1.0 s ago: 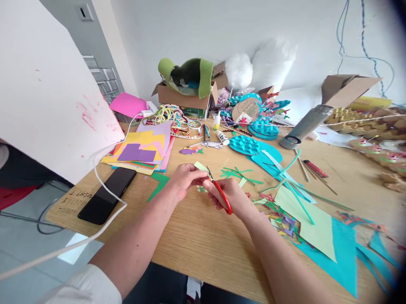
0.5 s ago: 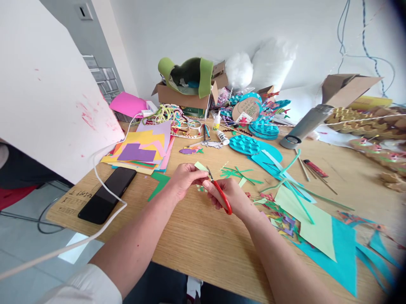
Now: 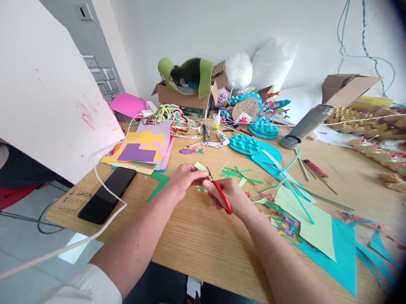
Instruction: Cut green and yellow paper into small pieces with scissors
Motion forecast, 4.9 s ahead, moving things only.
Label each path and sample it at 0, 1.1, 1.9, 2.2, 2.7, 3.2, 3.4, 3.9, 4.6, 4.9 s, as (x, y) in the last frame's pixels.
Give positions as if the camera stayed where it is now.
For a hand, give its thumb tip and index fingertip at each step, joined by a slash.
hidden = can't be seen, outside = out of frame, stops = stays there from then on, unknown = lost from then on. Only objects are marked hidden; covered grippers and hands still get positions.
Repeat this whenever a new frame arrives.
light green paper piece: (201, 167) (202, 167) (202, 167) (203, 167) (204, 167) (205, 167) (205, 167) (208, 166) (210, 168) (211, 169)

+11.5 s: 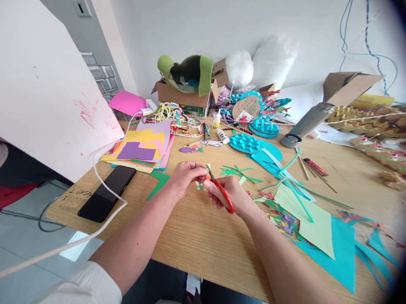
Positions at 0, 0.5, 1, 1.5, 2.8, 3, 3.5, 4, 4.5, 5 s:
red-handled scissors: (221, 188) (221, 188) (221, 188) (221, 189) (221, 189) (221, 189) (221, 189) (221, 189) (226, 180) (247, 175)
left hand: (208, 171)/(206, 173) (209, 171)/(207, 173) (210, 172)/(207, 174) (208, 171)/(206, 173) (208, 171)/(206, 173) (207, 172)/(206, 173) (207, 172)/(206, 172) (208, 171)/(207, 171) (208, 168)/(205, 170) (201, 183)/(200, 184)
right hand: (198, 184)/(213, 201) (198, 184)/(212, 199) (199, 182)/(213, 198) (199, 183)/(214, 199) (198, 184)/(213, 200) (197, 184)/(212, 200) (197, 185)/(213, 201) (198, 184)/(213, 199) (208, 176)/(211, 179) (229, 165)/(231, 169)

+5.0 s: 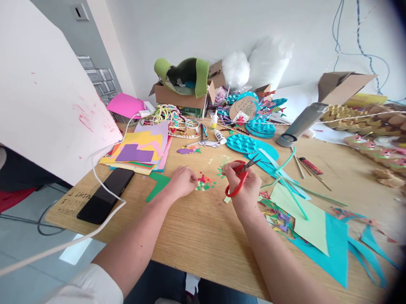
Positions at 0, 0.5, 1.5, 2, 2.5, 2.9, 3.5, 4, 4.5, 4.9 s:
red-handled scissors: (242, 175) (235, 175) (231, 177) (223, 184) (210, 190) (211, 189) stops
light green paper strip: hidden (218, 168) (209, 173) (196, 158) (196, 157) (197, 158) (199, 163) stops
left hand: (198, 184)/(198, 185) (197, 161)/(197, 159) (207, 174)/(206, 174) (200, 164)/(196, 163) (200, 162)/(196, 164) (201, 163)/(198, 166) (205, 168)/(203, 173) stops
right hand: (225, 166)/(227, 170) (220, 169)/(221, 169) (213, 171)/(215, 167) (207, 175)/(210, 183) (193, 182)/(208, 198) stops

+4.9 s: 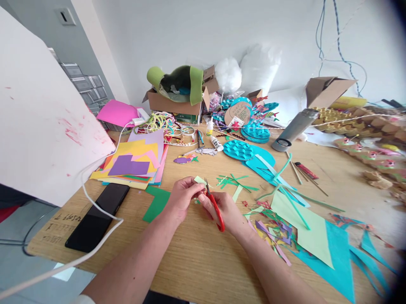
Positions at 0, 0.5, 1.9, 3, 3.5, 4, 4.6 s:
light green paper strip: (200, 180) (199, 180) (201, 179) (205, 180) (206, 180) (207, 182) (208, 183)

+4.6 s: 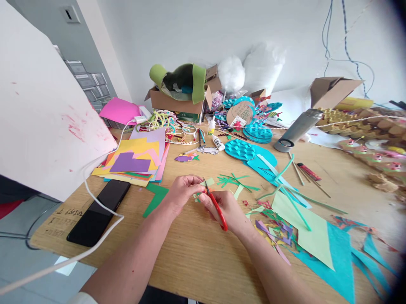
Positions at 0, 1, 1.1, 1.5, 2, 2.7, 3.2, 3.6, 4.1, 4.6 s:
light green paper strip: (209, 182) (200, 181) (200, 180) (200, 180) (200, 181) (201, 179) (204, 180) stops

